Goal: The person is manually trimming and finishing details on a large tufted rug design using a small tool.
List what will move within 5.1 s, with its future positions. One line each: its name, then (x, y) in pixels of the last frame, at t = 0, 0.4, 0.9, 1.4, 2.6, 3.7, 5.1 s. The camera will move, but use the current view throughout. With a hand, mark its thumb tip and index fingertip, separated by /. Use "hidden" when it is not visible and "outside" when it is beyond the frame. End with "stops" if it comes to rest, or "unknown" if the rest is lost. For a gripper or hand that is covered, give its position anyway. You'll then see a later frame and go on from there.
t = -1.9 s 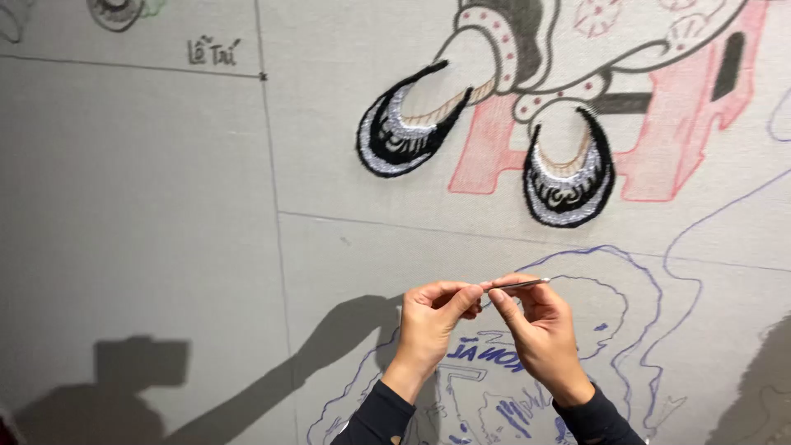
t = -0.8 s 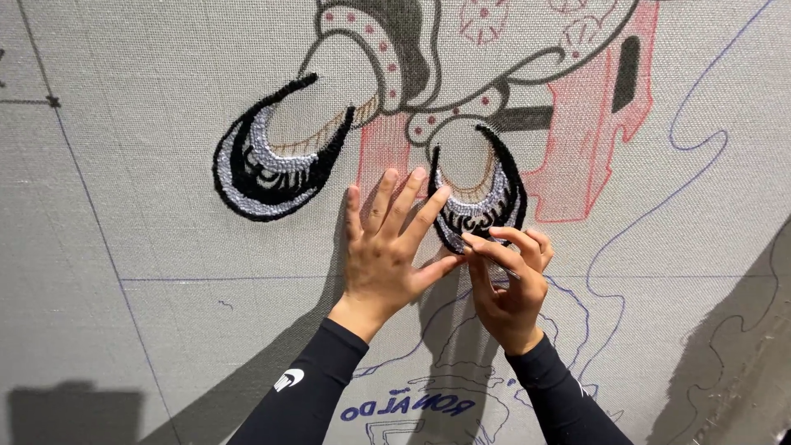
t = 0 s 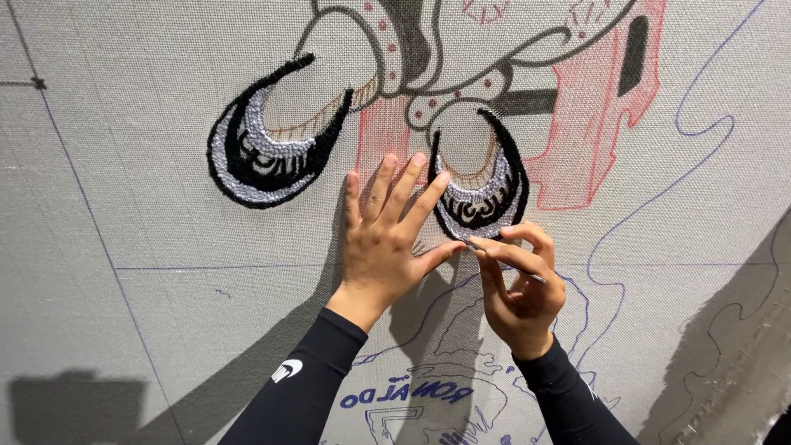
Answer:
small metal tweezers: (501, 258) (489, 249) (486, 251) (485, 253) (490, 248) (484, 258) (484, 261)
right hand: (476, 254)/(488, 245) (469, 239)/(473, 228) (468, 240)/(471, 236) (466, 240)/(471, 235) (472, 240)/(480, 234) (465, 244)/(471, 240) (464, 246)/(471, 242)

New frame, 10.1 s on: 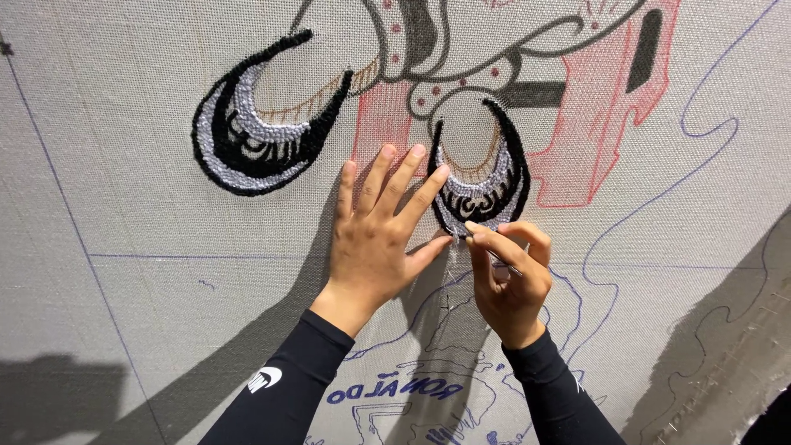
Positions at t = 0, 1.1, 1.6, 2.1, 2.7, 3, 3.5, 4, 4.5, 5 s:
small metal tweezers: (494, 255) (492, 254) (482, 247) (502, 259) (526, 260) (510, 255) (512, 249) (494, 238) (511, 252) (494, 237)
left hand: (450, 242)/(446, 172) (449, 244)/(447, 172) (448, 245)/(447, 173) (453, 245)/(450, 175) (462, 314)/(443, 306) (457, 234)/(439, 231) (463, 203)/(439, 193) (461, 202)/(435, 192) stops
right hand: (470, 239)/(476, 233) (469, 237)/(477, 235) (466, 234)/(470, 228) (473, 242)/(487, 240) (500, 252)/(516, 244) (483, 248)/(494, 235) (485, 240)/(494, 227) (473, 231)/(478, 220) (478, 245)/(487, 234) (473, 232)/(477, 218)

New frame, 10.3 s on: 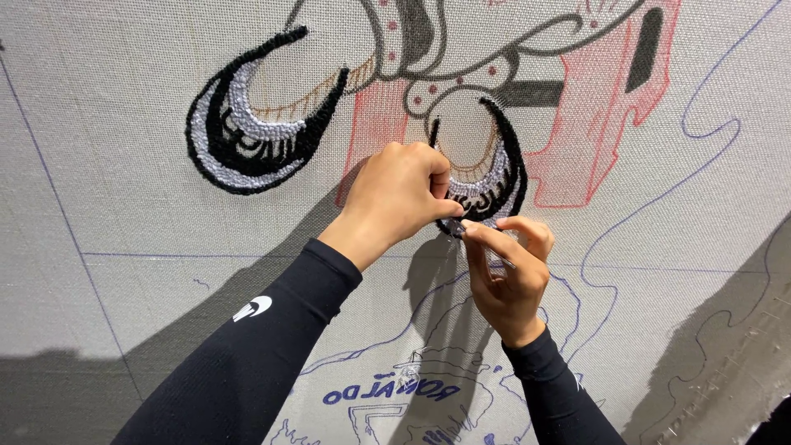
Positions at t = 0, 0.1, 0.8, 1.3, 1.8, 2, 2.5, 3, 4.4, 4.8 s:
small metal tweezers: (483, 245) (483, 245) (485, 245) (495, 256) (492, 252) (489, 249) (503, 255) (486, 247) (497, 263) (493, 249)
left hand: (458, 211)/(427, 204) (458, 210)/(427, 205) (458, 211)/(429, 204) (459, 211)/(426, 206) (458, 212)/(427, 204) (458, 211)/(427, 204) (462, 215)/(428, 204) (460, 209)/(427, 201) (468, 210)/(452, 69) (467, 210)/(450, 70)
right hand: (465, 236)/(469, 227) (463, 237)/(467, 229) (468, 237)/(470, 229) (468, 247)/(471, 240) (471, 240)/(473, 232) (471, 239)/(471, 230) (477, 245)/(482, 240) (468, 236)/(470, 228) (476, 245)/(480, 244) (471, 236)/(476, 235)

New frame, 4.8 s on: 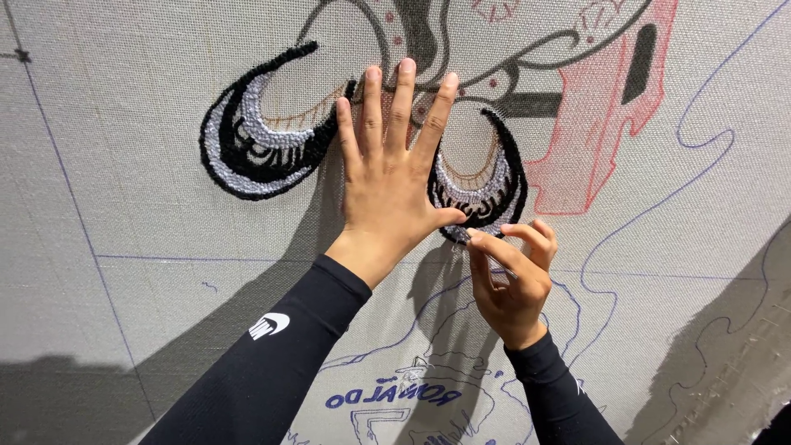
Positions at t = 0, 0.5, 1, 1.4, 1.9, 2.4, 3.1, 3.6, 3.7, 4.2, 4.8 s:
small metal tweezers: (491, 256) (496, 268) (490, 257) (496, 261) (493, 258) (515, 274) (493, 257) (496, 263) (492, 263) (498, 280) (495, 261)
right hand: (469, 243)/(474, 241) (472, 252)/(479, 251) (471, 243)/(476, 241) (473, 249)/(478, 247) (474, 248)/(478, 246) (487, 257)/(499, 259) (474, 245)/(476, 243) (476, 252)/(481, 251) (474, 249)/(478, 245) (474, 257)/(480, 261) (473, 248)/(477, 244)

